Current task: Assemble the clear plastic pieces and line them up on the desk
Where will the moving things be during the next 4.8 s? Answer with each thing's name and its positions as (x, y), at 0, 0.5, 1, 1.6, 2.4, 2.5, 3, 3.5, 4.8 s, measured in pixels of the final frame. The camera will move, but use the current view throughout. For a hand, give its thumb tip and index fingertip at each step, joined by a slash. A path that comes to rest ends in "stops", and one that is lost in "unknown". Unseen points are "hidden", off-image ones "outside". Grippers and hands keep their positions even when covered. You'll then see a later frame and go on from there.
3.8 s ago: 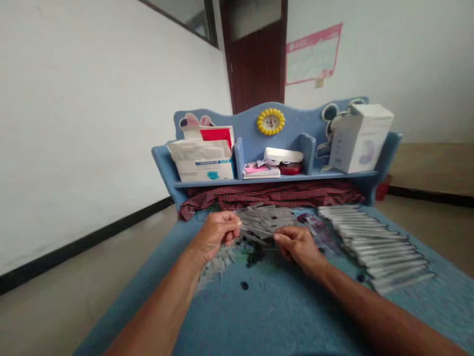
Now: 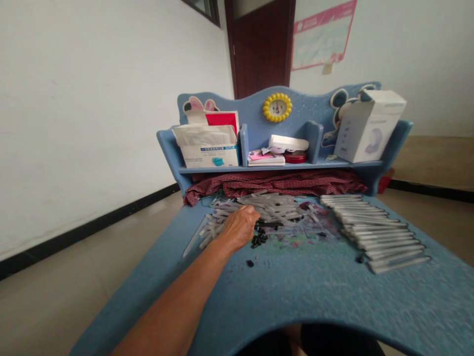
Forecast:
clear plastic pen barrel: hidden hidden hidden (283, 221) (301, 226) (300, 225) (299, 225) (282, 219) (274, 217)
left hand: (253, 223)/(257, 225) (252, 225)/(256, 228) (254, 217)/(256, 215) (252, 215)/(254, 214) (253, 219)/(256, 220) (253, 220)/(257, 221) (253, 220)/(256, 222) (262, 224)/(266, 226) (264, 223)/(267, 223)

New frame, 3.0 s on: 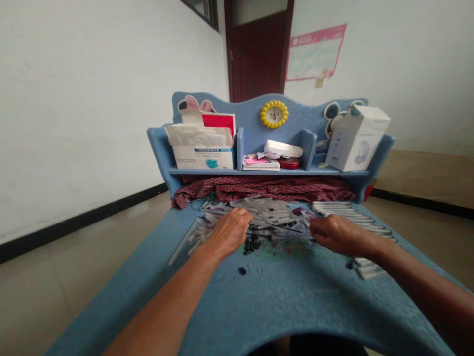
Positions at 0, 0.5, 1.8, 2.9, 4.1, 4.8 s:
clear plastic pen barrel: (293, 231) (276, 225) (268, 223) (269, 224) (268, 228) (269, 229)
left hand: (246, 226)/(250, 228) (256, 230)/(260, 232) (258, 229)/(261, 229) (259, 233)/(263, 233) (259, 237)/(263, 238) (259, 237)/(263, 238)
right hand: (316, 234)/(319, 240) (296, 224)/(299, 228) (280, 223)/(280, 223) (279, 222)/(281, 221) (277, 227)/(277, 231) (276, 226)/(282, 235)

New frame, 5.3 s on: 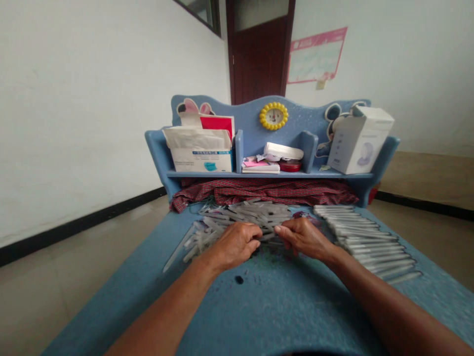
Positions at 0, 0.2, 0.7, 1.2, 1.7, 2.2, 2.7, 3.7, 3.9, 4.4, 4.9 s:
clear plastic pen barrel: (268, 236) (268, 236) (267, 237) (266, 236) (263, 238) (259, 248) (249, 263) (246, 265) (246, 271) (247, 268) (247, 267)
left hand: (258, 244)/(261, 245) (258, 244)/(262, 244) (258, 245)/(258, 244) (257, 241)/(257, 241) (248, 229)/(246, 230) (237, 230)/(231, 234) (230, 236)/(225, 238) (225, 247)/(216, 252) (226, 251)/(219, 255) stops
right hand: (276, 232)/(286, 245) (275, 235)/(281, 242) (274, 233)/(286, 247) (272, 231)/(284, 249) (272, 238)/(277, 246) (271, 252)/(274, 257) (259, 271)/(258, 274) (265, 267)/(264, 273) (267, 273)/(267, 282) (268, 272)/(271, 281) (266, 270)/(268, 278)

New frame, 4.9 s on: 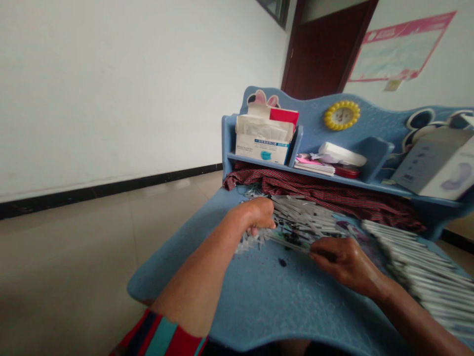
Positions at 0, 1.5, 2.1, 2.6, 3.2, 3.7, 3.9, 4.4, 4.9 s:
clear plastic pen barrel: (293, 247) (292, 214) (301, 217) (303, 219) (315, 216) (341, 216) (387, 217) (385, 220) (389, 221)
left hand: (274, 230)/(267, 230) (276, 182)/(271, 190) (291, 196)/(283, 201) (295, 201)/(285, 205) (312, 205)/(301, 215) (310, 205)/(296, 215) (308, 209)/(295, 216) (303, 214)/(292, 219) (299, 218)/(290, 222)
right hand: (314, 256)/(312, 264) (313, 240)/(307, 239) (315, 236)/(311, 242) (318, 237)/(312, 240) (318, 227)/(313, 223) (359, 223)/(354, 223) (403, 227)/(397, 228) (420, 237)/(409, 237) (373, 235)/(369, 238)

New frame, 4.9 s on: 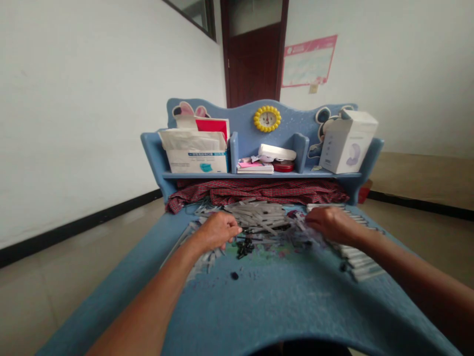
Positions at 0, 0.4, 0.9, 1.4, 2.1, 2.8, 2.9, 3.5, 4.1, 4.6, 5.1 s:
clear plastic pen barrel: hidden hidden (252, 228) (223, 207) (220, 208) (225, 208) (222, 208) (211, 195) (222, 202) (228, 208) (229, 209)
thin dark pen refill: hidden hidden hidden hidden (260, 230) (248, 217) (242, 212) hidden hidden hidden hidden
left hand: (244, 230)/(238, 237) (242, 230)/(236, 237) (252, 226)/(247, 237) (229, 206)/(227, 209) (227, 209)/(225, 211) (232, 209)/(230, 210) (231, 209)/(231, 210) (206, 196)/(208, 194) (225, 204)/(225, 205) (234, 207)/(235, 209) (235, 208)/(237, 210)
right hand: (311, 223)/(310, 226) (275, 235)/(282, 236) (274, 235)/(282, 243) (265, 240)/(268, 242) (280, 237)/(281, 245) (267, 225)/(268, 227) (258, 217)/(258, 220) (294, 232)/(292, 233) (286, 236)/(284, 240) (248, 219)/(252, 214) (246, 220)/(248, 214)

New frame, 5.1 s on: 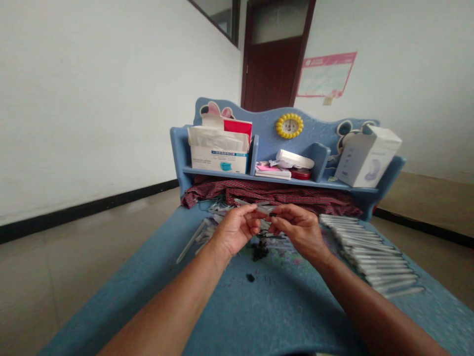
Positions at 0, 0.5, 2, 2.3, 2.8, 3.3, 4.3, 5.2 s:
clear plastic pen barrel: (253, 208) (253, 207) (255, 210) (255, 210) (255, 210) (256, 209) (261, 217) (265, 254)
left hand: (257, 208)/(259, 210) (259, 209)/(260, 211) (264, 213)/(261, 216) (264, 213)/(262, 217) (264, 215)/(262, 218) (265, 215)/(264, 219) (260, 238)/(259, 242) (230, 246)/(236, 249)
right hand: (273, 220)/(273, 215) (278, 223)/(273, 221) (271, 227)/(273, 231) (270, 228)/(271, 233) (270, 227)/(271, 234) (271, 228)/(272, 237) (269, 236)/(272, 247) (285, 262)/(292, 266)

